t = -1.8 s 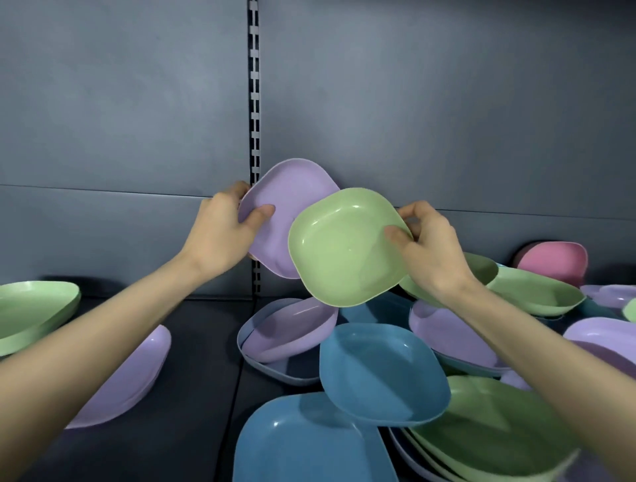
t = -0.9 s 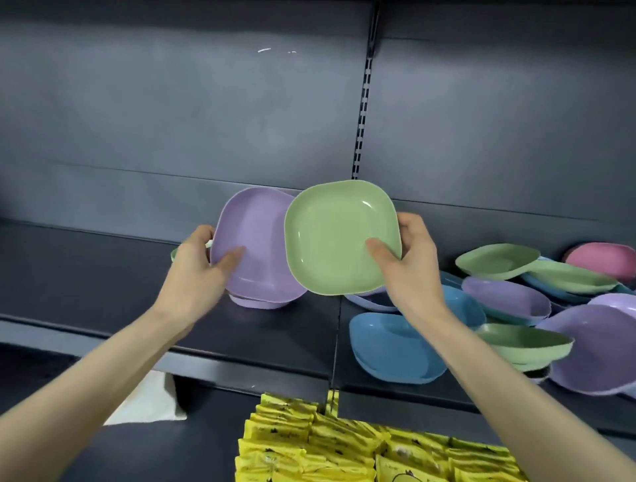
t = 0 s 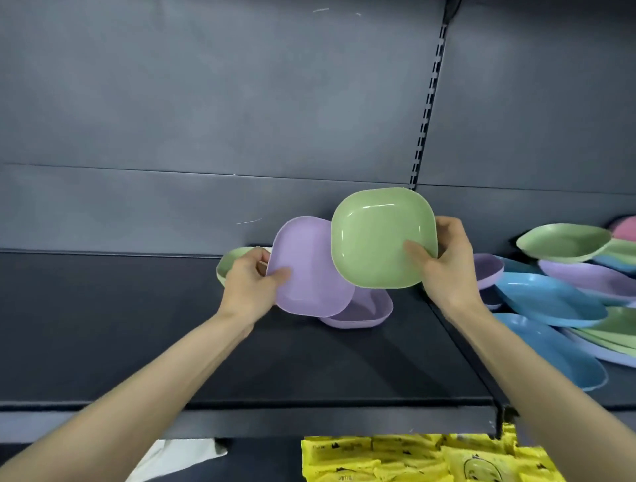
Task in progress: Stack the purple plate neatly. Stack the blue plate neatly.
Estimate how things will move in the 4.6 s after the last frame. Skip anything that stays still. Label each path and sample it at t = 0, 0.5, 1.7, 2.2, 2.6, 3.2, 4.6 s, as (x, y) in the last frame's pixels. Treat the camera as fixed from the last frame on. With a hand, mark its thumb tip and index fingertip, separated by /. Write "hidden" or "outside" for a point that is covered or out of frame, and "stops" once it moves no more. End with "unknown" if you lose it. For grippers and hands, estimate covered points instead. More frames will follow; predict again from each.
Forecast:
purple plate: (310, 266) (344, 292) (347, 296) stops
green plate: (384, 238) (392, 249) (256, 249) (259, 262) (259, 265) (253, 266) (253, 266)
left hand: (286, 269)/(280, 271) (325, 297)/(313, 286) (238, 247)/(231, 242) (242, 262)/(235, 253) (242, 264)/(236, 253) (297, 216)/(304, 193) (519, 250)/(504, 227)
right hand: (407, 240)/(422, 219) (412, 251)/(422, 232) (275, 251)/(283, 238) (278, 261)/(282, 249) (276, 263)/(283, 249) (345, 224)/(349, 203) (555, 260)/(543, 241)

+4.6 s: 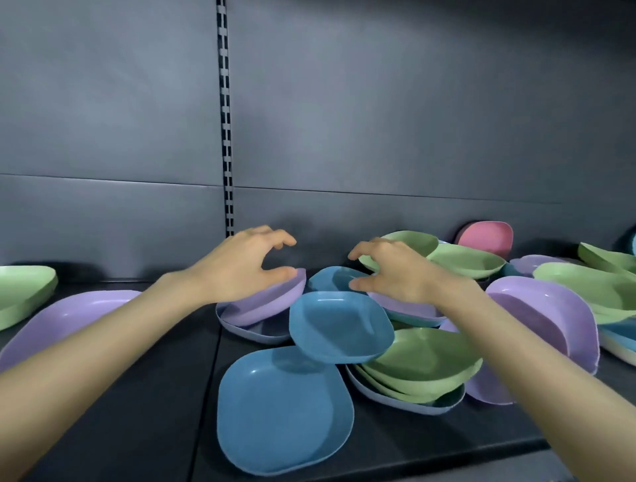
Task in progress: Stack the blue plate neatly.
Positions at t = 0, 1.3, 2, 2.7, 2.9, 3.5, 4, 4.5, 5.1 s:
purple plate: (266, 300) (266, 297) (263, 300) (253, 265) (241, 242) (72, 294) (74, 318) (84, 338) (74, 339)
blue plate: (341, 326) (342, 324) (348, 319) (353, 300) (343, 291) (213, 283) (173, 298) (169, 302) (252, 334)
left hand: (299, 269)/(297, 240) (262, 285)/(247, 289) (277, 289)/(276, 275) (258, 221)/(252, 233) (211, 207)/(196, 227) (8, 301)/(14, 286) (37, 318)/(1, 325) (45, 351)/(24, 311) (200, 340)/(195, 312)
right hand: (349, 278)/(347, 254) (331, 306)/(327, 293) (337, 292)/(335, 289) (350, 260)/(354, 269) (349, 249)/(349, 258) (237, 256)/(236, 256) (198, 275)/(201, 274) (189, 281)/(194, 279) (275, 326)/(283, 313)

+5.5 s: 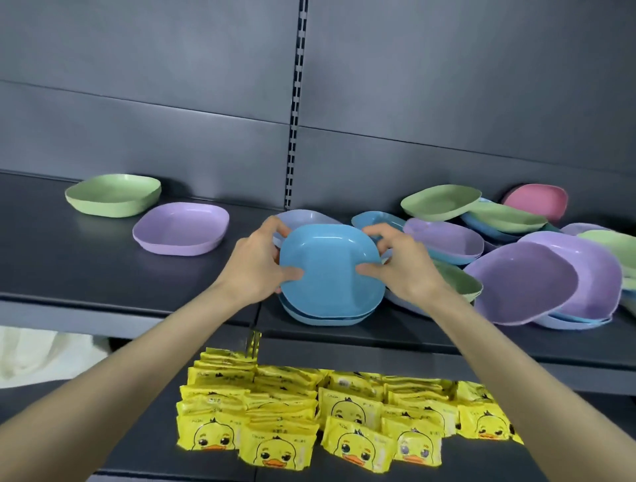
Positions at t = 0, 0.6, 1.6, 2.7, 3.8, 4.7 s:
blue plate: (331, 270) (324, 285) stops
green plate: (508, 217) (508, 217) (508, 217) (508, 217) (496, 223) (484, 227)
left hand: (301, 272)/(289, 242) (296, 289)/(292, 262) (382, 220)/(386, 191) (457, 190)/(445, 176) (443, 197)/(429, 186) (438, 189)/(429, 177)
right hand: (354, 265)/(355, 236) (347, 282)/(345, 253) (441, 218)/(442, 195) (509, 198)/(503, 181) (486, 214)/(479, 194) (500, 198)/(488, 195)

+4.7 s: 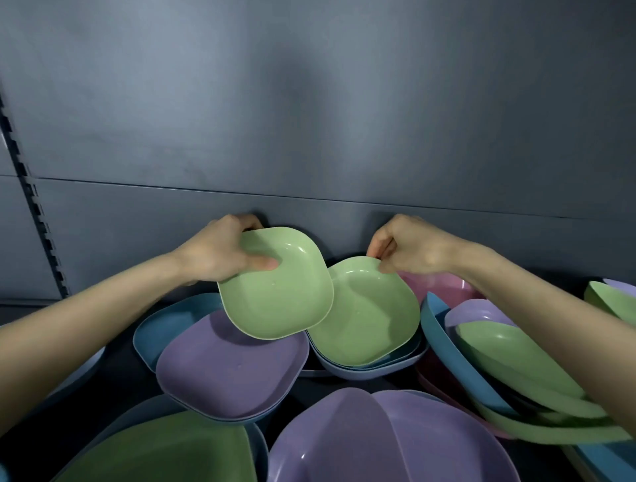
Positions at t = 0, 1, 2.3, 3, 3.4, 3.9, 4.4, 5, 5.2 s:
green plate: (275, 282) (169, 220) hidden outside outside outside hidden hidden hidden
green plate: (365, 310) (384, 244) outside outside outside outside outside outside outside
left hand: (280, 260)/(269, 242) (107, 182)/(104, 152) unknown
right hand: (382, 265)/(366, 261) (439, 210)/(454, 187) outside outside outside outside outside outside outside

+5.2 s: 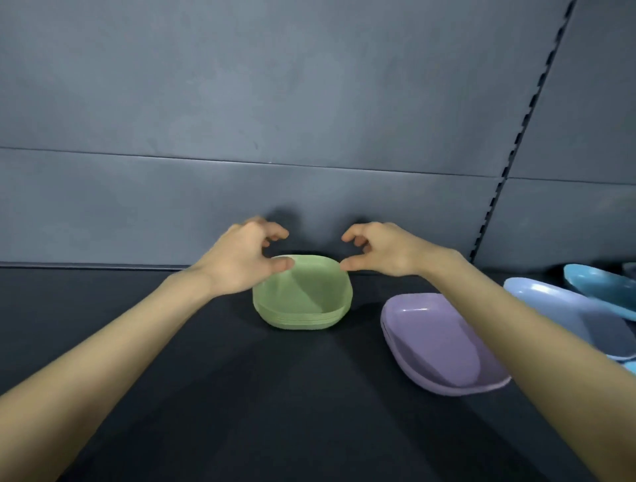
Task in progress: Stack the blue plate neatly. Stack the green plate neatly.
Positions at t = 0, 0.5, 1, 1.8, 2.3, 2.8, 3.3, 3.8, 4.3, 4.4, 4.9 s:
purple plate: outside outside outside outside outside outside outside outside outside (587, 378) (449, 313)
blue plate: outside outside outside outside outside outside outside outside outside outside (596, 284)
left hand: (296, 260)/(290, 230) (492, 209)/(493, 162) outside outside outside outside outside outside (635, 377)/(608, 357) (533, 358)/(527, 349) (409, 297)/(398, 307)
right hand: (337, 263)/(340, 236) (564, 220)/(558, 182) outside outside outside outside outside outside outside outside (589, 280)/(583, 247)

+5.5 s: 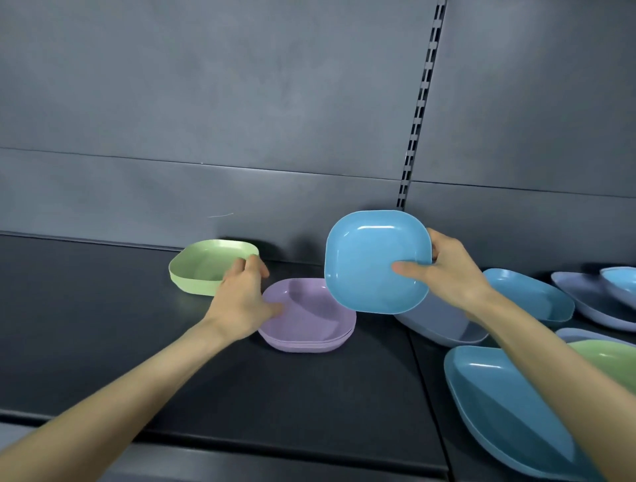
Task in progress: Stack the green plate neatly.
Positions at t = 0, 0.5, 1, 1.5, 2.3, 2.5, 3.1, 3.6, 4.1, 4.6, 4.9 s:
purple plate: (307, 310) (287, 305) stops
blue plate: (379, 261) (423, 288) (527, 378) (505, 396) (499, 403) stops
green plate: (608, 362) (608, 362) (608, 362) (608, 362) (608, 362) (608, 362) (608, 362) (608, 362) (618, 372) (624, 359) outside
left hand: (284, 305)/(267, 277) (397, 279)/(382, 237) (500, 373)/(477, 318) (491, 409)/(466, 356) (557, 352)/(530, 305) (625, 344)/(599, 299) outside/(621, 321) (627, 372)/(566, 318) (573, 356)/(552, 330) (564, 322)/(566, 320) (578, 300)/(584, 304)
right hand: (393, 263)/(396, 236) (444, 282)/(444, 255) (549, 368)/(546, 327) (542, 390)/(527, 356) (613, 352)/(591, 309) outside outside outside outside outside outside

